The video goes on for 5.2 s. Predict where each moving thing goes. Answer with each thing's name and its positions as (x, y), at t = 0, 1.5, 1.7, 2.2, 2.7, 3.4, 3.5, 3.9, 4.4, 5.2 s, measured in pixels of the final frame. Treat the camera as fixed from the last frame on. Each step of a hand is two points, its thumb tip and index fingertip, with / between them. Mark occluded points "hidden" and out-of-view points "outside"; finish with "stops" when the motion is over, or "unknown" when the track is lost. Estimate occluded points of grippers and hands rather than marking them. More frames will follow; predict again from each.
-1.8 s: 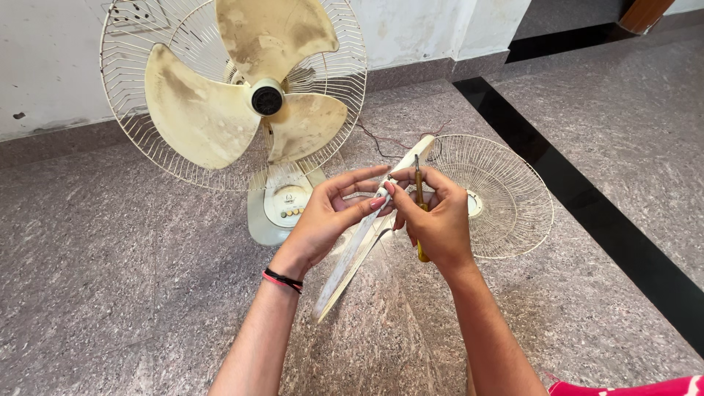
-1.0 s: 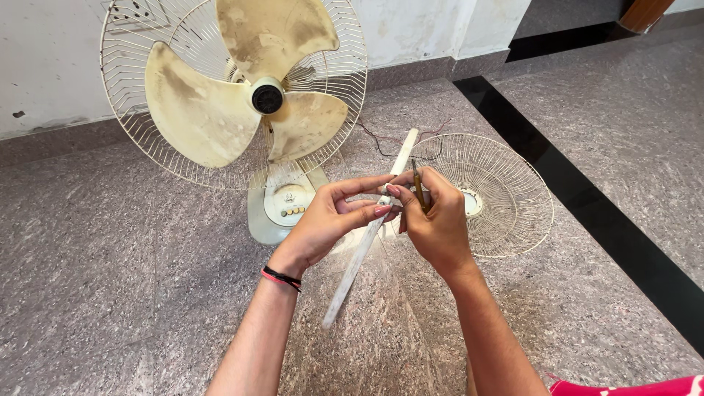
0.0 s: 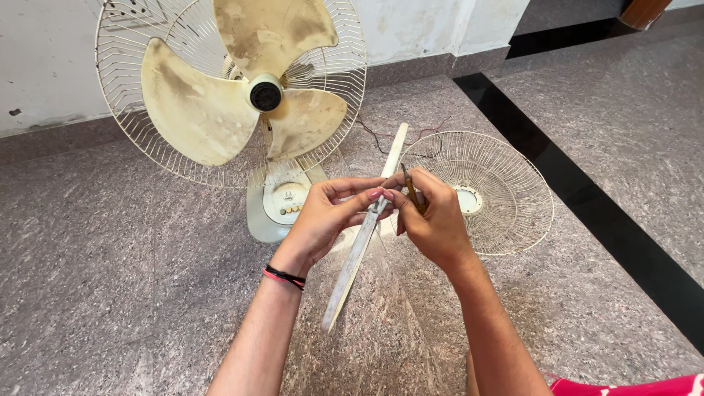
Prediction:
white plastic fan guard ring: (373, 217) (376, 214) (376, 212) (379, 210) (379, 210) (380, 211) (379, 209) (373, 201) (374, 200) (379, 201)
yellow-handled screwdriver: (416, 200) (421, 203) (421, 203) (421, 203) (418, 203) (417, 204) (416, 204) (421, 212) (401, 231) (400, 231)
left hand: (375, 193)/(385, 183) (375, 186)/(384, 170) (375, 187)/(386, 170) (373, 181)/(385, 169) (374, 183)/(383, 170) (373, 182)/(382, 171) (371, 180)/(379, 172) (362, 174)/(369, 165) (364, 174)/(369, 165) (379, 176)/(379, 168)
right hand: (389, 193)/(388, 190) (385, 198)/(392, 180) (387, 198)/(393, 179) (386, 197)/(393, 178) (384, 201)/(391, 186) (384, 201)/(389, 187) (383, 201)/(388, 188) (394, 191)/(393, 197) (379, 210)/(381, 237) (382, 209)/(385, 236)

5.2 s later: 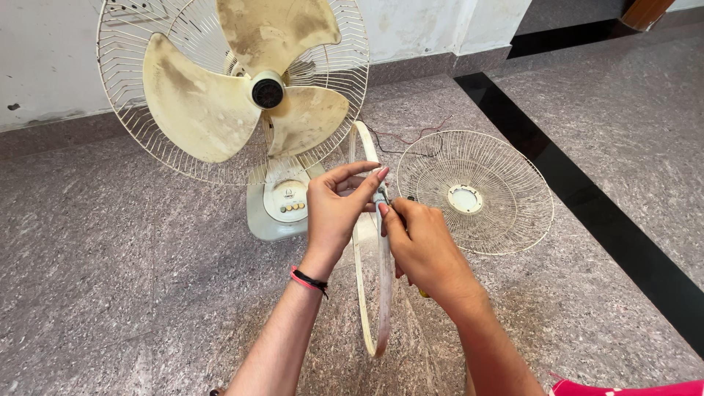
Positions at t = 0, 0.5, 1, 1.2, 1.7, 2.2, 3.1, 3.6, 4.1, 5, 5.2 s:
white plastic fan guard ring: (380, 199) (382, 200) (384, 200) (382, 199) (380, 191) (373, 181) (372, 177) (369, 175) (370, 177) stops
yellow-handled screwdriver: (400, 229) (398, 231) (398, 233) (398, 232) (405, 223) (400, 207) (402, 205) (403, 215) (403, 216) (405, 221) (404, 192)
left hand: (379, 174)/(380, 166) (386, 177)/(381, 168) (385, 181)/(383, 170) (381, 177)/(379, 167) (376, 165)/(373, 158) (364, 150)/(360, 146) (358, 151)/(354, 147) (354, 149)/(352, 145) (354, 150)/(354, 146) stops
right hand: (383, 207)/(385, 234) (383, 206)/(389, 237) (383, 206)/(385, 236) (382, 203)/(382, 225) (388, 189)/(391, 210) (371, 173)/(381, 195) (383, 174)/(388, 204) (381, 179)/(386, 210) (381, 181)/(386, 212) (381, 179)/(391, 214) (391, 167)/(393, 195)

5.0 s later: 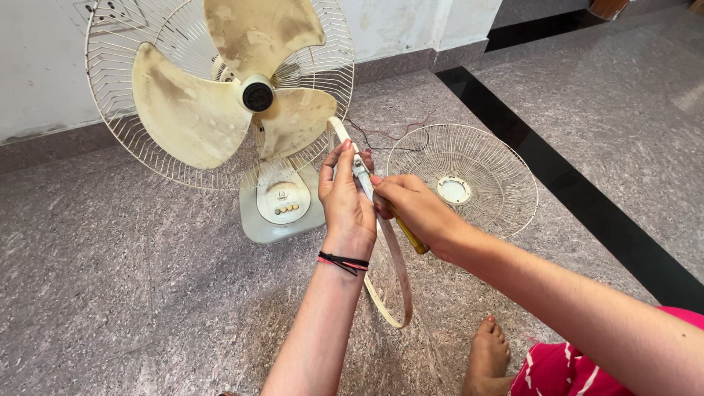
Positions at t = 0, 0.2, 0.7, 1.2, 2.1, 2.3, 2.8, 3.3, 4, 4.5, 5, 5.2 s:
white plastic fan guard ring: (362, 175) (365, 177) (374, 177) (378, 175) (385, 162) (386, 163) (387, 164) (385, 170) (387, 178) (392, 175) stops
yellow-handled screwdriver: (398, 216) (395, 187) (398, 171) (401, 168) (409, 156) (410, 154) (412, 153) (412, 156) (413, 158) (419, 154) (418, 160) (419, 160)
left hand: (346, 148)/(344, 145) (349, 150)/(348, 147) (360, 158)/(359, 154) (362, 159)/(363, 155) (383, 165)/(368, 140) (382, 164)/(367, 142) (380, 165)/(367, 144) (372, 159)/(365, 140) (397, 191)/(394, 156) (389, 183)/(392, 163) (385, 181)/(388, 164) (383, 180)/(385, 163)
right hand: (373, 176)/(384, 209) (381, 164)/(385, 190) (371, 188)/(392, 173) (376, 186)/(391, 167) (385, 175)/(390, 161) (385, 175)/(389, 164) (384, 176)/(387, 164) (390, 180)/(388, 164) (401, 183)/(395, 169) (408, 178)/(399, 163) (409, 171)/(409, 164) (405, 170)/(404, 165)

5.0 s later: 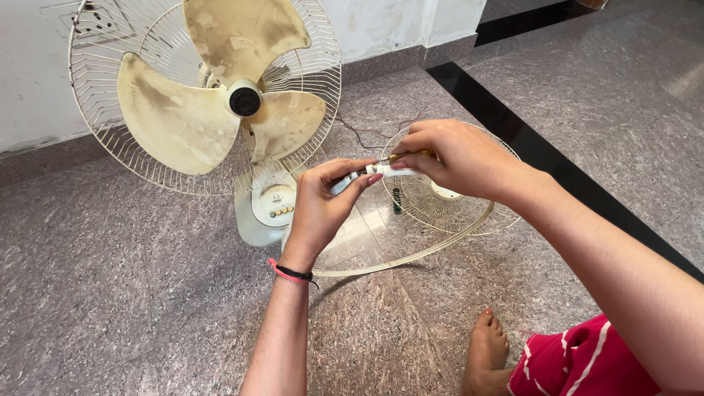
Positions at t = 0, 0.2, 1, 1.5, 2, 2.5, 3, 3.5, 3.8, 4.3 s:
white plastic fan guard ring: (380, 169) (380, 169) (385, 166) (392, 177) (397, 184) (395, 182) (397, 177) (388, 174) stops
left hand: (375, 179)/(376, 162) (372, 177)/(374, 161) (372, 175)/(375, 159) (381, 186)/(384, 166) (384, 190)/(390, 172) (384, 187)/(388, 168) (388, 185)/(388, 156) (381, 180)/(373, 161) (369, 175)/(365, 159) (363, 162)/(367, 156)
right hand: (398, 168)/(398, 160) (393, 167)/(393, 162) (388, 177)/(387, 160) (390, 172)/(409, 181) (391, 180)/(414, 192) (386, 176)/(394, 193) (393, 171)/(407, 191) (386, 167)/(397, 187) (388, 162)/(401, 182) (384, 163)/(402, 182)

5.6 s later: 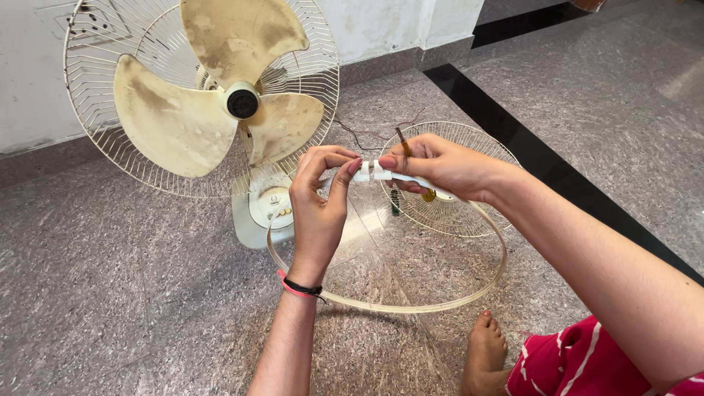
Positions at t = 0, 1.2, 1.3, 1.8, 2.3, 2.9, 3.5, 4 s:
left hand: (358, 163)/(354, 168) (357, 164)/(357, 164) (358, 163)/(359, 161) (358, 162)/(359, 158) (358, 161)/(360, 157) (359, 161)/(362, 154) stops

